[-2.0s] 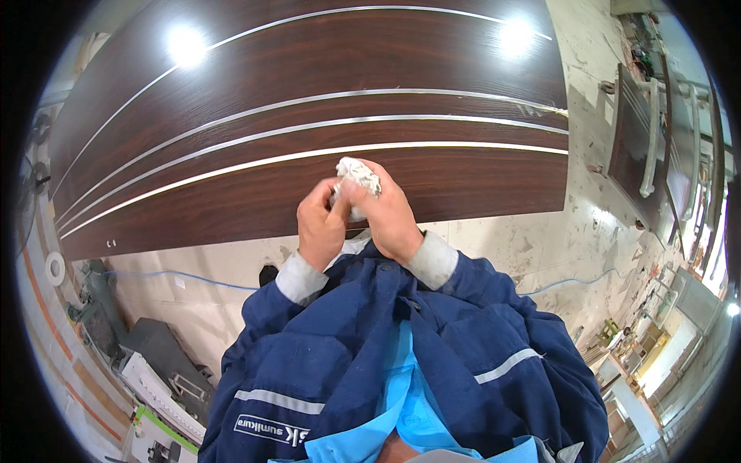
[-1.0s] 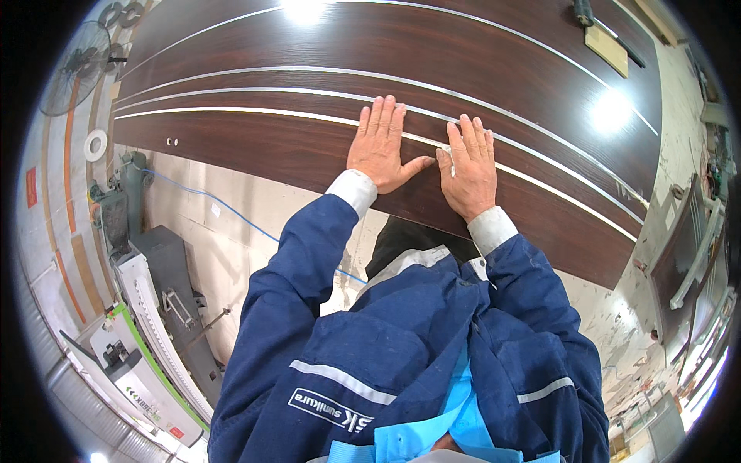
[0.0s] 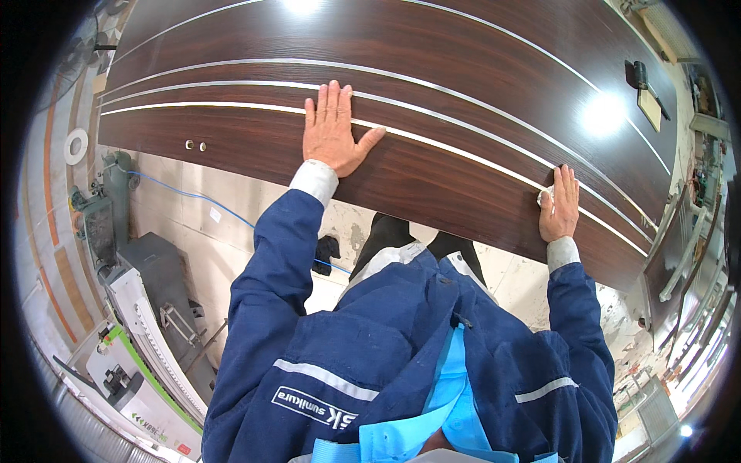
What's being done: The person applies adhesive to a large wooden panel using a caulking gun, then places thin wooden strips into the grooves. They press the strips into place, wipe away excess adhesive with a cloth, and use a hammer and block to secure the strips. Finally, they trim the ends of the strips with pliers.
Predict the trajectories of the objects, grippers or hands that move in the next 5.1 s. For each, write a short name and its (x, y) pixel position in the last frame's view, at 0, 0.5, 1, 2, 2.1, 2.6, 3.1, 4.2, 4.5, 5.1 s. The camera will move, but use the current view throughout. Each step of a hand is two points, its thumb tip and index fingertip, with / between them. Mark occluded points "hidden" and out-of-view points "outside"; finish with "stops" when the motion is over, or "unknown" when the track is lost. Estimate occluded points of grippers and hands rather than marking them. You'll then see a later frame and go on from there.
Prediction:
crumpled white cloth: (546, 197) (550, 198) (456, 160) (382, 144) (382, 138) (381, 138) (379, 137) (316, 113) stops
right hand: (545, 190)/(558, 167) (546, 190)/(561, 167) (461, 149)/(461, 131) (371, 137)/(385, 108) (370, 132)/(384, 103) unknown

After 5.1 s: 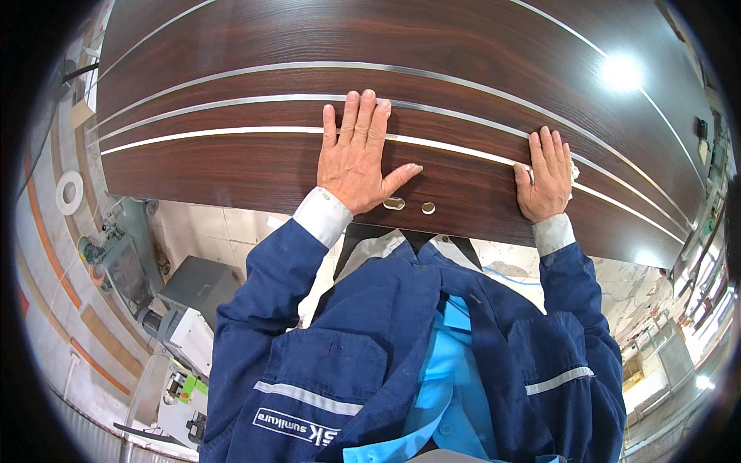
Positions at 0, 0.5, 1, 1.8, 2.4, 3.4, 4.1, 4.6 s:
crumpled white cloth: (560, 174) (560, 172) (470, 148) (485, 151) (405, 160) (364, 140) (280, 124) (268, 123)
left hand: (417, 170)/(383, 100) (417, 172)/(383, 103) (397, 159)/(389, 105) (332, 156)/(304, 98) (329, 145)/(302, 91) (260, 160)/(241, 103) (248, 148)/(240, 103) (192, 160)/(178, 115)
right hand: (517, 162)/(534, 133) (518, 161)/(536, 132) (407, 140)/(420, 105) (430, 146)/(445, 113) (415, 139)/(401, 110) (328, 134)/(343, 97) (237, 131)/(247, 96) (247, 131)/(258, 95)

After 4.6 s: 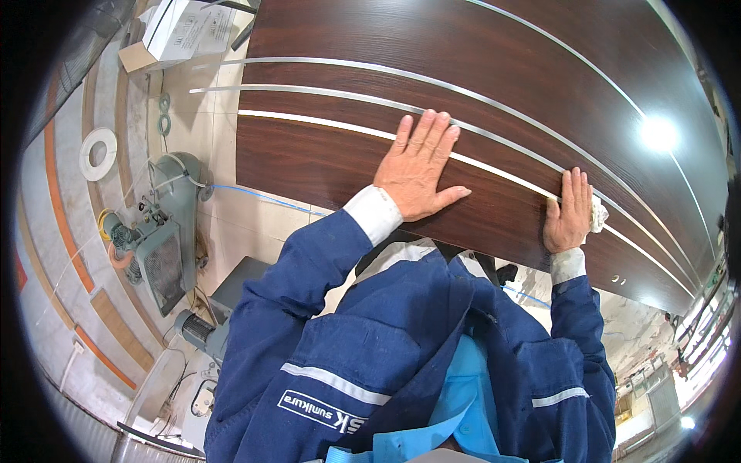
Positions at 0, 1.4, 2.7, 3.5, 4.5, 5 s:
crumpled white cloth: (594, 213) (542, 177) (576, 209) (527, 177) (528, 181) (532, 182)
left hand: (465, 194)/(452, 127) (457, 185)/(449, 120) (442, 175)/(439, 116) (387, 170)/(366, 105) (343, 154)/(325, 92) (400, 185)/(404, 117)
right hand: (549, 197)/(568, 171) (460, 164)/(496, 128) (521, 194)/(548, 172) (461, 156)/(487, 127) (467, 163)/(491, 135) (469, 164)/(493, 137)

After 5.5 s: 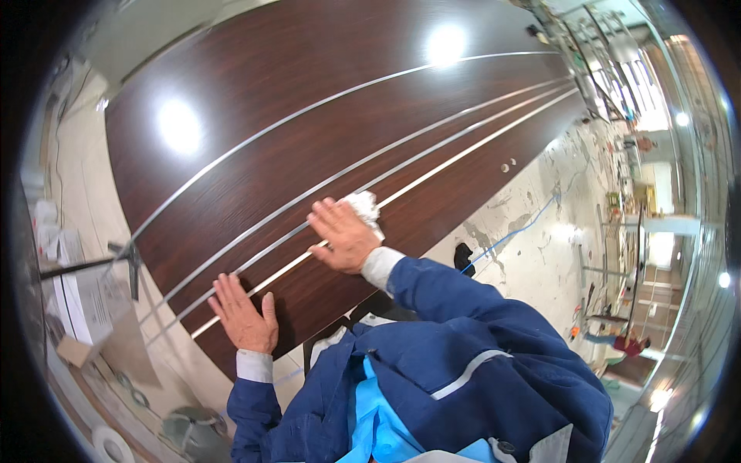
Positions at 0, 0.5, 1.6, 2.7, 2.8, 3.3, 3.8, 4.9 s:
crumpled white cloth: (362, 211) (383, 232) (534, 179) (584, 153) (585, 147) (566, 90) (571, 87) (574, 95)
left hand: (267, 295)/(230, 274) (284, 260)/(255, 233) (541, 170)/(533, 171) (539, 115)/(534, 94) (542, 114)/(538, 93) (559, 109)/(552, 92) (557, 109)/(553, 92) (563, 89)/(555, 74)
right hand: (314, 251)/(314, 216) (393, 215)/(383, 193) (536, 171)/(529, 173) (584, 144)/(580, 146) (583, 134)/(580, 138) (566, 97)/(565, 89) (569, 89)/(568, 84) (571, 87)/(566, 90)

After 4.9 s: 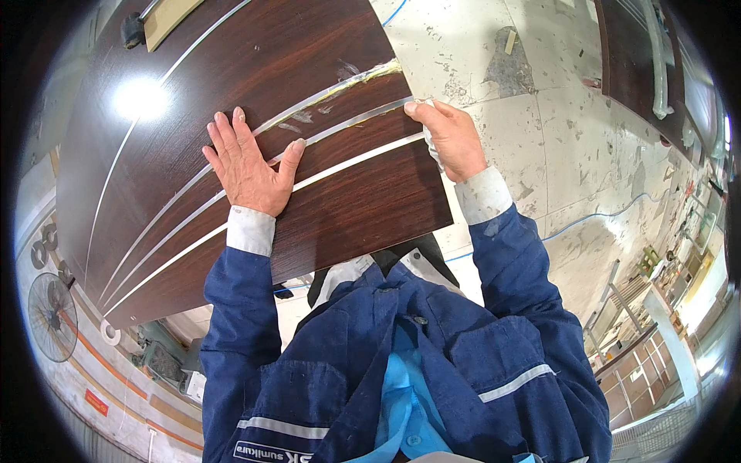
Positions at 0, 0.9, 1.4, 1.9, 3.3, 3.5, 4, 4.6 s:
crumpled white cloth: (432, 141) (431, 138) (432, 139) (431, 118) (434, 117) (455, 132) (362, 122) (425, 95)
right hand: (409, 106)/(403, 109) (412, 100)/(404, 109) (412, 102)/(406, 109) (400, 108)/(398, 112) (406, 110)/(407, 115) (445, 109)/(453, 106) (362, 145)/(346, 115) (424, 97)/(437, 79)

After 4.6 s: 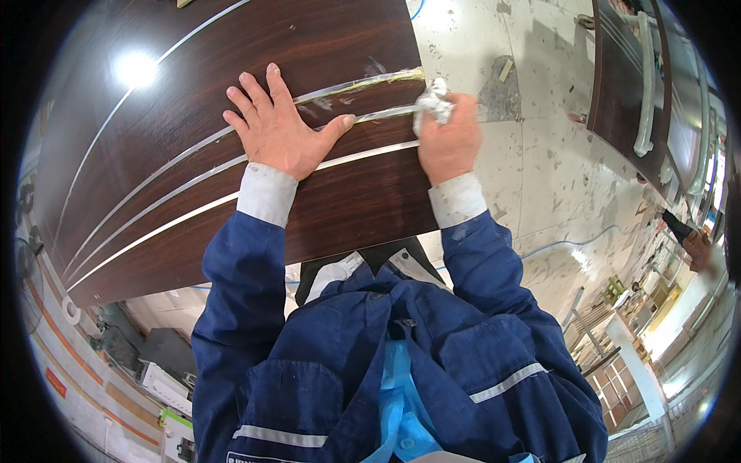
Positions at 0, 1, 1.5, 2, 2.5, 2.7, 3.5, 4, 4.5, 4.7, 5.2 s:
crumpled white cloth: (433, 106) (448, 117) (429, 89) (362, 126) (460, 130) (429, 117) (453, 119) (284, 158) (329, 139) (399, 115) (398, 192)
left hand: (343, 119)/(267, 67) (342, 120)/(269, 69) (384, 176)/(343, 94) (371, 179)/(323, 114) (368, 200)/(328, 136) (374, 205)/(340, 137) (377, 208)/(342, 135) (296, 205)/(235, 158) (288, 201)/(236, 154) (287, 223)/(226, 169) (299, 270)/(345, 227)
right hand: (432, 108)/(447, 94) (441, 92)/(429, 99) (414, 75)/(412, 85) (369, 144)/(357, 106) (447, 112)/(449, 112) (405, 110)/(413, 110) (437, 111)/(460, 106) (293, 167)/(284, 147) (337, 148)/(325, 132) (399, 121)/(400, 110) (390, 181)/(395, 178)

